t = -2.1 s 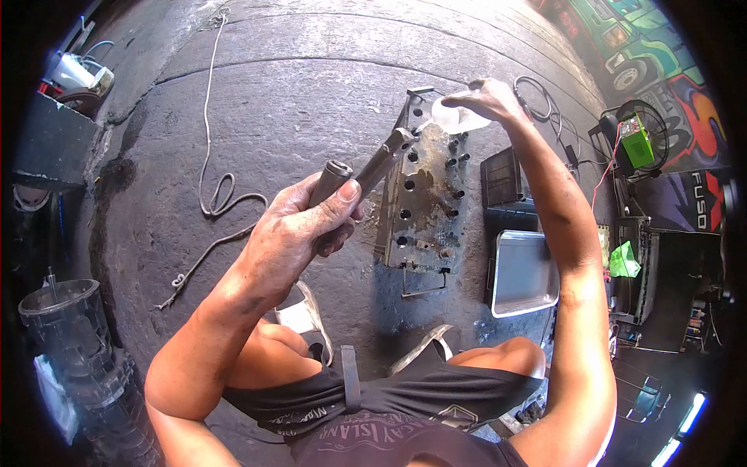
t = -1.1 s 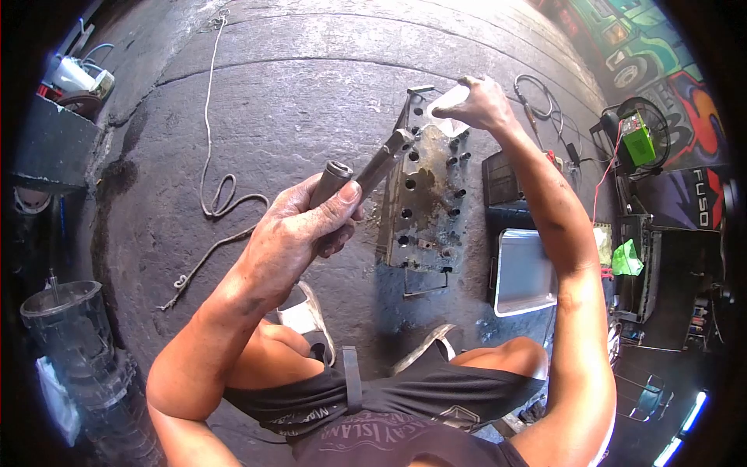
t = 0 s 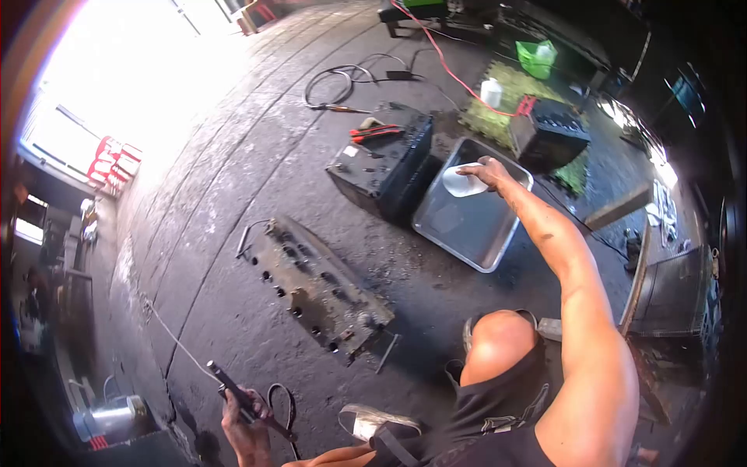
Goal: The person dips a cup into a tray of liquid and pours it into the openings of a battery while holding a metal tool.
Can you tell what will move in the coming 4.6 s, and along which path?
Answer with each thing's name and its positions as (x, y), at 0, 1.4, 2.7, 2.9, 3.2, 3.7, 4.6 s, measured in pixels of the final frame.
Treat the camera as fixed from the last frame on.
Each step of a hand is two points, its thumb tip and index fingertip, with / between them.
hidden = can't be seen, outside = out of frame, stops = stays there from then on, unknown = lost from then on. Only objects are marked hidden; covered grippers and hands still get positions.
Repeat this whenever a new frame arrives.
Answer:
translucent white plastic cup: (465, 180) (468, 232) (257, 224) (247, 230) (238, 238) (244, 238) (235, 252)
metal socket and extension bar: (243, 399) (248, 397) (284, 428) (283, 429) (262, 415) (276, 424) (275, 423)
left hand: (224, 388)/(241, 390) (230, 385)/(244, 387) (298, 430)/(293, 410) (297, 436)/(295, 416) (295, 428)/(297, 410) (288, 432)/(287, 415) (286, 432)/(286, 413)
right hand: (457, 170)/(472, 165) (467, 232)/(478, 212) (225, 214)/(263, 207) (217, 226)/(255, 211) (236, 251)/(268, 239) (214, 224)/(242, 223) (200, 253)/(237, 230)

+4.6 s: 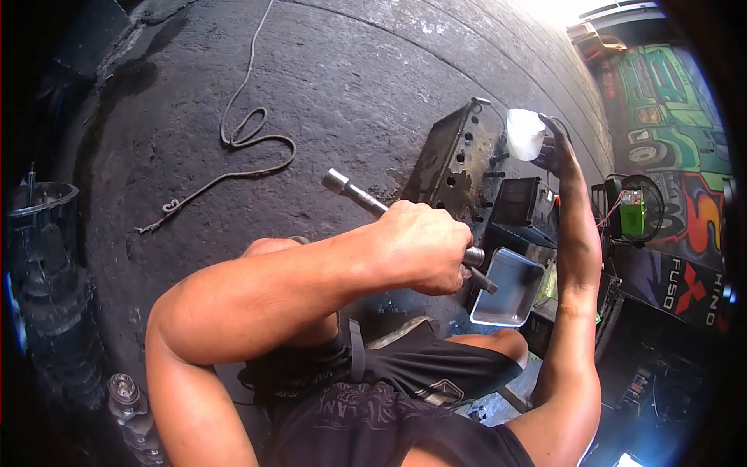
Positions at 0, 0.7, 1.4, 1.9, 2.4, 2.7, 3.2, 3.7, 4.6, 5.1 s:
right hand: (544, 112)/(533, 131) (534, 108)/(532, 129) (531, 109)/(532, 122) (525, 104)/(531, 121) (524, 103)/(531, 123) (523, 110)/(531, 129) (517, 102)/(531, 120) (515, 112)/(532, 128) unknown

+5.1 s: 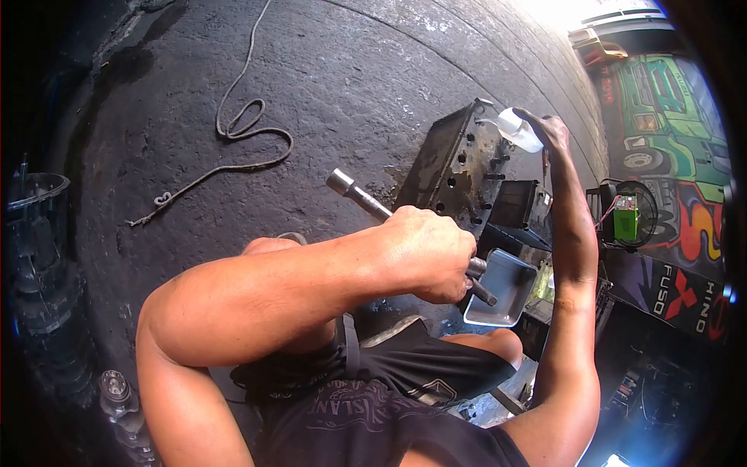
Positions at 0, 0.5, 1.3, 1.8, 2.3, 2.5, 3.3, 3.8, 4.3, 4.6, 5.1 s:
translucent white plastic cup: hidden (511, 127) (516, 300) (512, 301) (494, 295) (486, 294) (544, 201) (527, 145) (546, 156) (528, 143) (515, 134)
metal socket and extension bar: (413, 237) (412, 235) (445, 234) (439, 215) (453, 230) (455, 238) (443, 272) (423, 273) (413, 272) (409, 271) (406, 268)
left hand: (455, 282)/(446, 260) (454, 280)/(443, 260) (449, 246)/(439, 225) (450, 222)/(434, 195) (461, 234)/(447, 220) (459, 246)/(448, 239) (450, 294)/(445, 277) (441, 305)/(434, 285) (436, 307)/(426, 284) (433, 306)/(423, 284) (427, 303)/(422, 284)

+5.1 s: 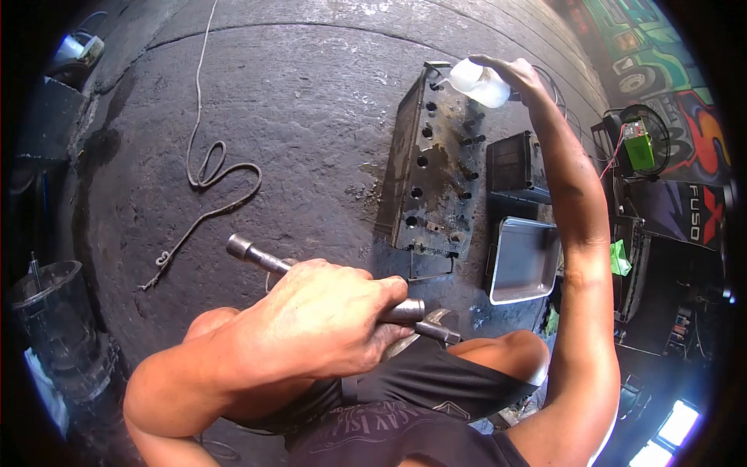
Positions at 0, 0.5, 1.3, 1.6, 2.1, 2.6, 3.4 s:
right hand: (472, 57)/(489, 73) (473, 57)/(493, 73) (473, 57)/(499, 70) (472, 57)/(499, 68) (469, 56)/(501, 65) (460, 61)/(498, 65) (468, 66)/(500, 58)

